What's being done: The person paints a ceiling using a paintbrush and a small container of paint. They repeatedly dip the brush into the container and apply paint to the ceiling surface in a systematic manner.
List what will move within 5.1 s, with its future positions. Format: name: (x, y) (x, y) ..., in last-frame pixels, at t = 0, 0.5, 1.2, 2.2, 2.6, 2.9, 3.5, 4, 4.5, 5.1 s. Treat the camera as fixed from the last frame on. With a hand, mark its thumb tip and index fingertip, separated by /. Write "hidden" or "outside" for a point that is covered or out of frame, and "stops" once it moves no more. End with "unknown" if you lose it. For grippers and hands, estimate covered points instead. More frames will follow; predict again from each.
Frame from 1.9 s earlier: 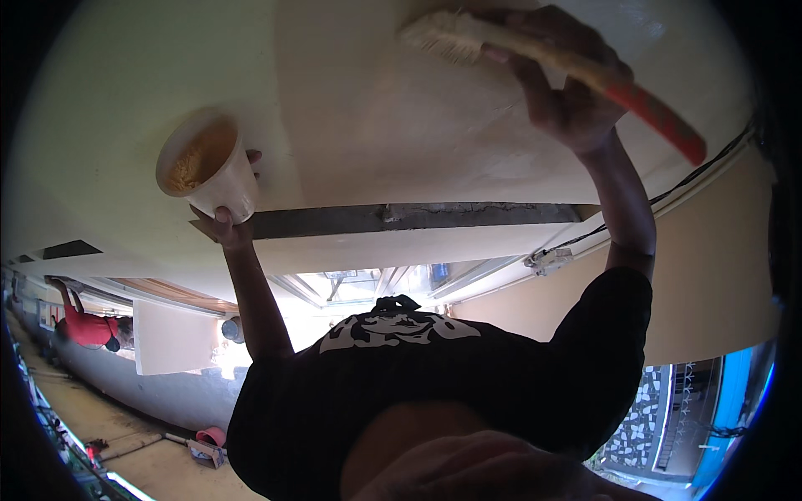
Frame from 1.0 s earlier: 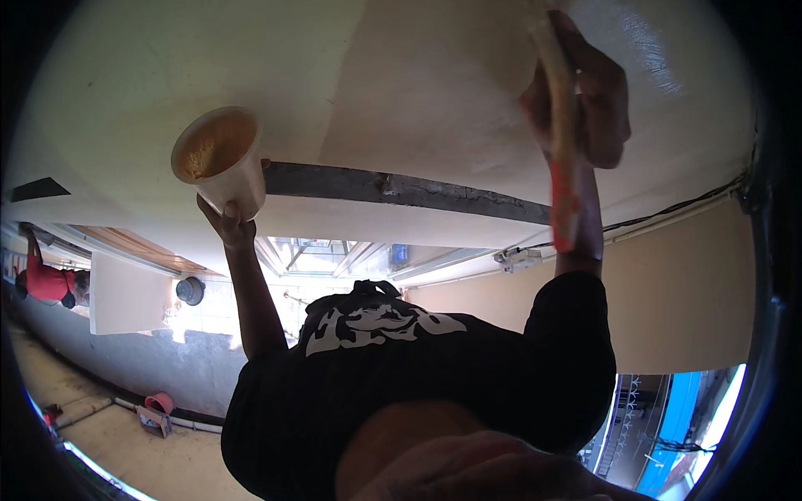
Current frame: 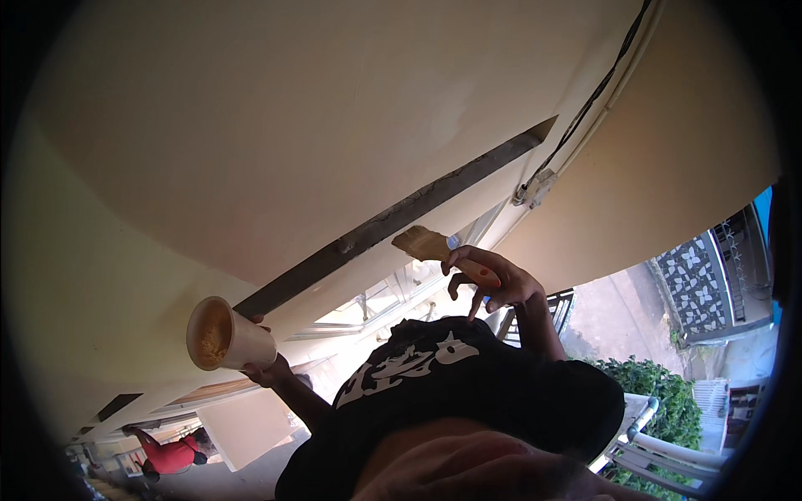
paintbrush with orange-tipped handle: (447, 256) (566, 58) (491, 171) (532, 168) (394, 162) (412, 240) (383, 234) (363, 229) (344, 246) (327, 275)
white plastic paint cup: (229, 337) (192, 336) (176, 328) (175, 327) (181, 334) (182, 331) (185, 325) (186, 320) (202, 341) (216, 352)
left hand: (239, 360)/(222, 323) (212, 366)/(193, 314) (188, 345)/(162, 302) (186, 346)/(158, 303) (189, 351)/(164, 305) (191, 350)/(165, 303) (194, 345)/(169, 295) (201, 347)/(173, 300) (219, 367)/(194, 326) (234, 377)/(207, 340)
right hand: (490, 302)/(449, 261) (574, 78)/(582, 39) (506, 179)/(502, 152) (525, 182)/(535, 165) (402, 177)/(378, 201) (425, 238)/(405, 268) (380, 243)/(382, 257) (370, 229)/(378, 257) (348, 246)/(358, 273) (328, 277)/(336, 298)

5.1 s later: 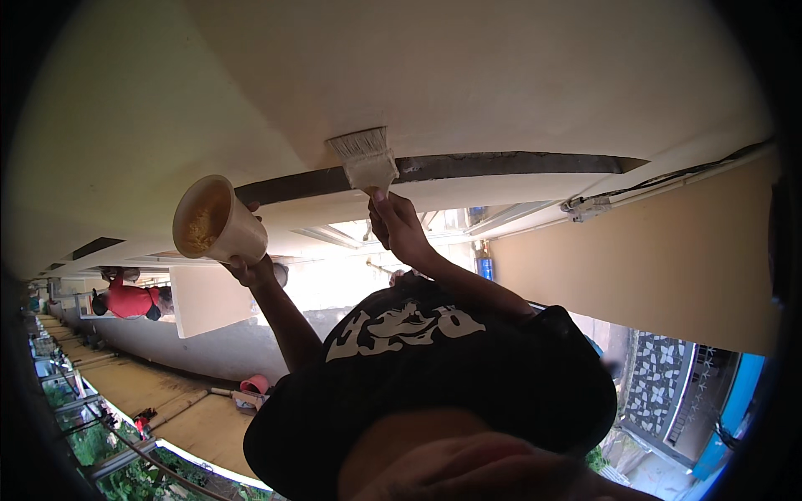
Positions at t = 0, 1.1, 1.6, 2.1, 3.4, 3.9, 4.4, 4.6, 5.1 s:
paintbrush with orange-tipped handle: (376, 185) (354, 214) (369, 216) (390, 224) (424, 186) (441, 171) (467, 166) (458, 200) (482, 198)
white plastic paint cup: (219, 223) (200, 245) (205, 242) (213, 231) (221, 207) (225, 216) (316, 230) (317, 230) (341, 209)
left hand: (228, 257)/(214, 207) (210, 277)/(199, 233) (212, 270)/(206, 227) (221, 261)/(213, 217) (225, 239)/(217, 192) (229, 245)/(222, 195) (320, 286)/(323, 211) (330, 277)/(332, 201) (343, 257)/(344, 185)
right hand: (377, 188)/(374, 213) (346, 215)/(350, 234) (365, 214)/(365, 239) (389, 225)/(375, 235) (418, 192)/(400, 197) (441, 180)/(430, 203) (468, 171)/(454, 194) (461, 197)/(450, 219) (485, 198)/(472, 219)

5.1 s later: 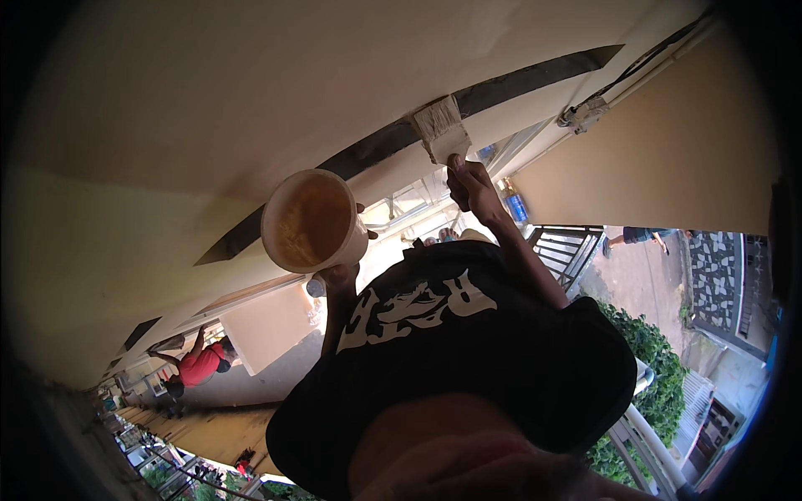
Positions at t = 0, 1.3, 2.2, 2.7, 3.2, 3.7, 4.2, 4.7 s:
paintbrush with orange-tipped handle: (452, 153) (483, 105) (508, 130) (580, 85) (507, 128) (598, 78) (665, 60) (591, 40)
white plastic paint cup: (315, 223) (343, 212) (363, 204) (353, 204) (366, 193) stops
left hand: (330, 269)/(312, 199) (331, 227)/(336, 182) (359, 258)/(336, 192) (360, 227)/(342, 162) (361, 223)/(346, 158) (365, 219)/(356, 152) (360, 232)/(351, 162) (361, 236)/(350, 167)
right hand: (455, 152)/(452, 178) (487, 109)/(489, 139) (517, 132)/(522, 168) (586, 88)/(586, 112) (528, 124)/(535, 131) (592, 79)/(596, 97) (656, 57)/(658, 83) (597, 48)/(604, 64)

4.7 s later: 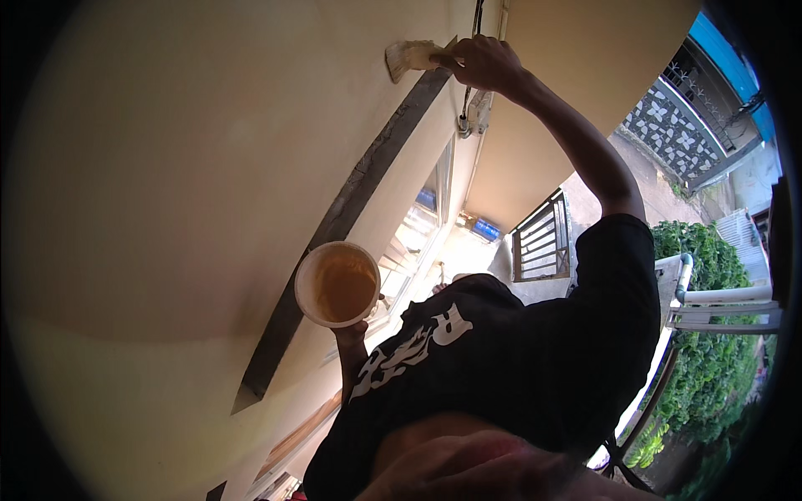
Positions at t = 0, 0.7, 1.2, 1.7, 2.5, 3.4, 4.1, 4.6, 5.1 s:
paintbrush with orange-tipped handle: (434, 55) (428, 36) (355, 87) (363, 254) (276, 367) (284, 335) (280, 304) (294, 308) (193, 267)
white plastic paint cup: (337, 286) (346, 268) (335, 281) (320, 309) (302, 334) (292, 335) (305, 331) (299, 330) (297, 338)
left hand: (355, 318)/(318, 271) (369, 308)/(329, 257) (360, 312)/(323, 274) (360, 322)/(299, 311) (330, 335)/(278, 346) (329, 335)/(277, 349) (339, 334)/(288, 341) (329, 329)/(290, 336) (323, 342)/(296, 346)
right hand: (440, 58)/(456, 65) (432, 44)/(456, 50) (362, 89)/(366, 78) (396, 245)/(375, 228) (283, 366)/(252, 351) (291, 335)/(276, 336) (292, 317)/(255, 280) (298, 319)/(278, 322) (201, 303)/(186, 306)

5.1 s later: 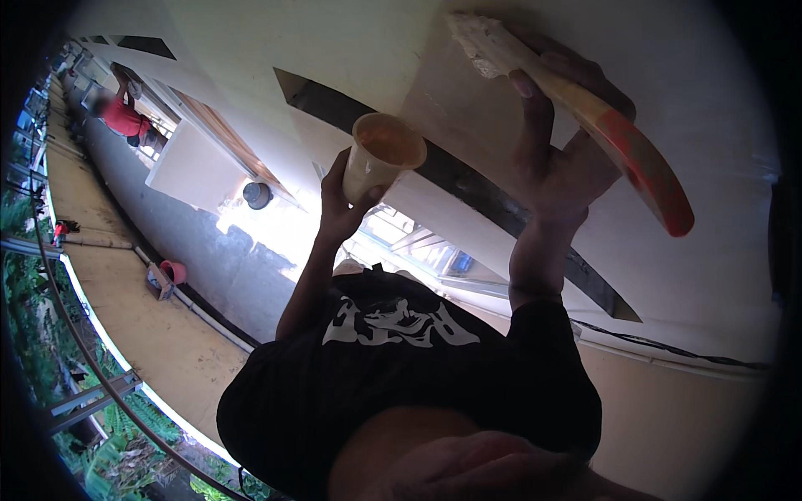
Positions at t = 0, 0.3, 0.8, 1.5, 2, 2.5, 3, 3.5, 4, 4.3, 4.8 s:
paintbrush with orange-tipped handle: (564, 95) (438, 124) (493, 164) (497, 174) (465, 143) hidden (630, 48) hidden hidden hidden hidden
white plastic paint cup: (381, 155) (369, 156) (368, 158) (356, 154) (344, 150) (352, 140) (343, 131) (356, 123) (342, 114) (347, 103) (296, 103)
left hand: (383, 188)/(367, 151) (369, 184)/(357, 154) (368, 186)/(357, 157) (358, 185)/(342, 150) (340, 177)/(332, 145) (346, 169)/(343, 135) (338, 161)/(339, 127) (346, 151)/(342, 114) (328, 146)/(320, 105) (320, 136)/(310, 100) (293, 131)/(279, 96)
right hand: (505, 81)/(518, 68) (440, 133)/(442, 105) (460, 137)/(475, 125) (473, 158)/(503, 159) (448, 122)/(467, 113) unknown

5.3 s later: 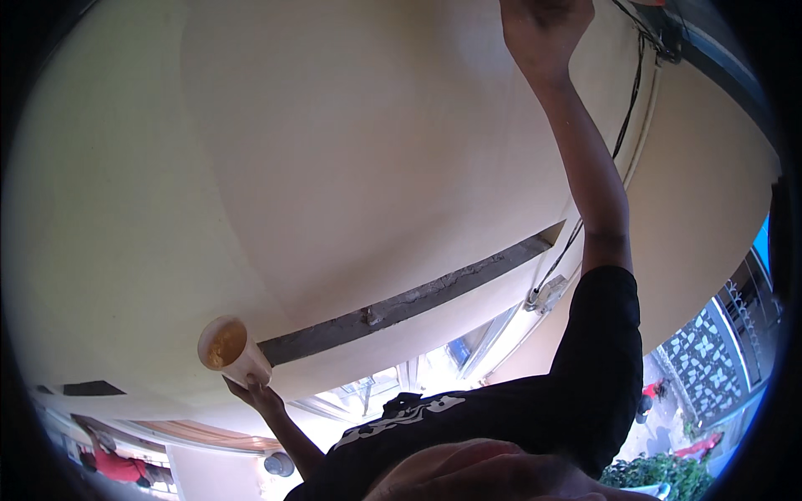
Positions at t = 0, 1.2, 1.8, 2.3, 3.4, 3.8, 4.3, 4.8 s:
paintbrush with orange-tipped handle: (642, 3) hidden (369, 40) (359, 347) (356, 364) (363, 359) (343, 350) (336, 349)
white plastic paint cup: (233, 352) (267, 362) (255, 365) (254, 383) (253, 393) (253, 395) (255, 399) (256, 409)
left hand: (243, 371)/(221, 364) (283, 385)/(257, 366) (275, 384)/(247, 366) (276, 402)/(245, 392) (266, 411)/(248, 397) (270, 412)/(244, 402) (273, 417)/(246, 409) (269, 426)/(248, 418)
right hand: outside (305, 21)/(296, 2) (303, 115)/(297, 96) (354, 338)/(343, 338) (356, 363)/(339, 353) (371, 385)/(350, 363) (354, 378)/(344, 362) (334, 349)/(338, 364)

